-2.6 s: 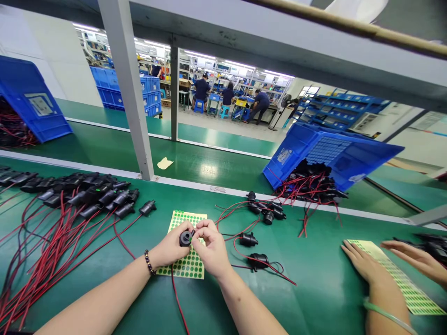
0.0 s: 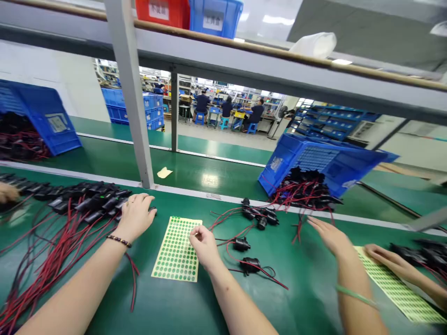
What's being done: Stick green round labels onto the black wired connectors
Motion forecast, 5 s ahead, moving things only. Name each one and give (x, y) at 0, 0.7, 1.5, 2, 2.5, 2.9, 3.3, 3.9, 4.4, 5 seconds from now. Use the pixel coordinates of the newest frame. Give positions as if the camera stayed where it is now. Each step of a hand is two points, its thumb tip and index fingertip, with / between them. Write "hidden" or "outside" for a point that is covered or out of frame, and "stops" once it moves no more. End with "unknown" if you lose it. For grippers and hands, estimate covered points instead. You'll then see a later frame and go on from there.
black wired connector: (241, 245) (232, 242) (164, 219) (166, 217) (180, 232) (182, 233) (181, 233) (182, 235) stops
left hand: (155, 209)/(155, 201) (179, 221)/(182, 225) (171, 219)/(168, 223) (176, 221)/(174, 219) (188, 238)/(186, 229) (186, 240)/(187, 230) (185, 240)/(187, 230) (184, 242)/(188, 231) stops
right hand: (192, 236)/(192, 236) (238, 243)/(233, 238) (184, 214)/(181, 216) (183, 214)/(182, 217) (189, 230)/(189, 236) (188, 233)/(187, 237) (188, 235)/(188, 238) (187, 240)/(187, 230) (186, 239)/(186, 232) (184, 241)/(190, 235)

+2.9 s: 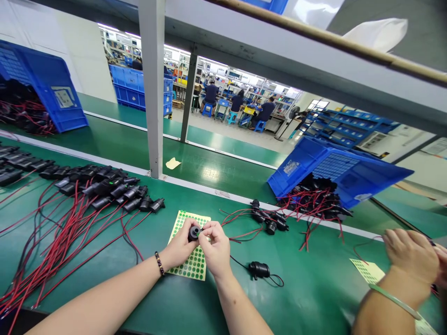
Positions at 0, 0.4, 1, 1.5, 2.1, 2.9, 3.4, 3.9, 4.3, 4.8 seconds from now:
black wired connector: (194, 233) (194, 232) (195, 234) (194, 235) (193, 237) (66, 185) hidden hidden hidden hidden
black wired connector: (259, 270) (259, 270) (259, 270) (259, 270) (259, 270) (259, 270) (259, 270) (259, 270) (257, 270) (191, 224)
left hand: (198, 240)/(199, 229) (197, 239)/(199, 230) (195, 241)/(200, 231) (194, 240)/(199, 230) (195, 244)/(202, 231) (78, 192)/(78, 189) (85, 179)/(83, 174) (189, 215)/(193, 209) (196, 231)/(198, 230) (199, 232)/(199, 233)
right hand: (202, 234)/(202, 238) (202, 236)/(202, 239) (200, 241)/(201, 230) (200, 240)/(200, 232) (198, 242)/(204, 236) (204, 229)/(203, 230) (205, 228)/(204, 230) (254, 226)/(252, 226) (256, 279)/(254, 267) (210, 220)/(205, 219)

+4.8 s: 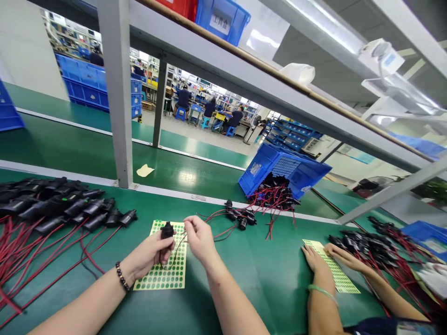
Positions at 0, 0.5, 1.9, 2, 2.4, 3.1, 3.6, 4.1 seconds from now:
black wired connector: (167, 232) (149, 223) (152, 223) (159, 227) (169, 241) (171, 243) stops
left hand: (175, 238)/(176, 238) (161, 231)/(158, 229) (162, 233)/(160, 228) (167, 235)/(165, 229) (174, 249)/(173, 241) (176, 251)/(176, 244) (173, 252)/(178, 244) (171, 253)/(178, 246)
right hand: (186, 224)/(181, 224) (164, 219)/(161, 221) (169, 220)/(167, 223) (175, 222)/(175, 225) (182, 241)/(184, 245) (180, 242)/(180, 246) (181, 245)/(180, 249) (181, 247)/(180, 250)

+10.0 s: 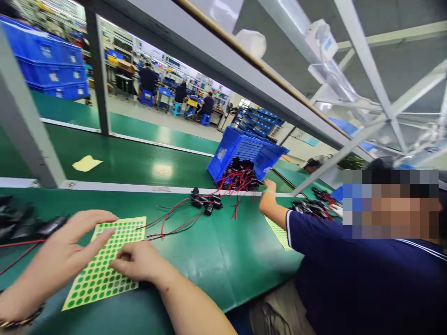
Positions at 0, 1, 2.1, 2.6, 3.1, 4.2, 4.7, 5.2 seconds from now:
black wired connector: hidden (160, 231) (124, 214) (106, 257) (105, 257) (117, 236) (117, 238) (117, 239)
right hand: (111, 267)/(115, 265) (158, 224)/(155, 226) (126, 213)/(125, 200) (111, 214)/(105, 216) (102, 218)/(100, 221) (131, 231)/(133, 237) (126, 236)/(124, 242) (127, 238)/(125, 241)

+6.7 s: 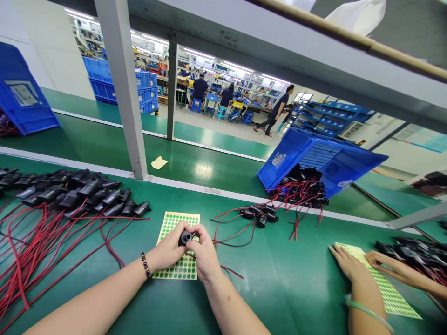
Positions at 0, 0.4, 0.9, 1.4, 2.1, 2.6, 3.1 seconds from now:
black wired connector: (186, 238) (186, 239) (186, 234) (85, 191) hidden hidden hidden
black wired connector: hidden hidden hidden hidden hidden (254, 216) (243, 217)
left hand: (188, 245)/(191, 235) (186, 244)/(191, 236) (189, 240)/(190, 231) (87, 199)/(89, 191) (165, 214)/(168, 204) (176, 226)/(176, 224) (176, 226)/(177, 224)
right hand: (190, 245)/(191, 232) (190, 243)/(191, 234) (192, 233)/(192, 226) (197, 228)/(196, 225) (201, 233)/(199, 234) (261, 221)/(255, 211) (242, 218)/(240, 217)

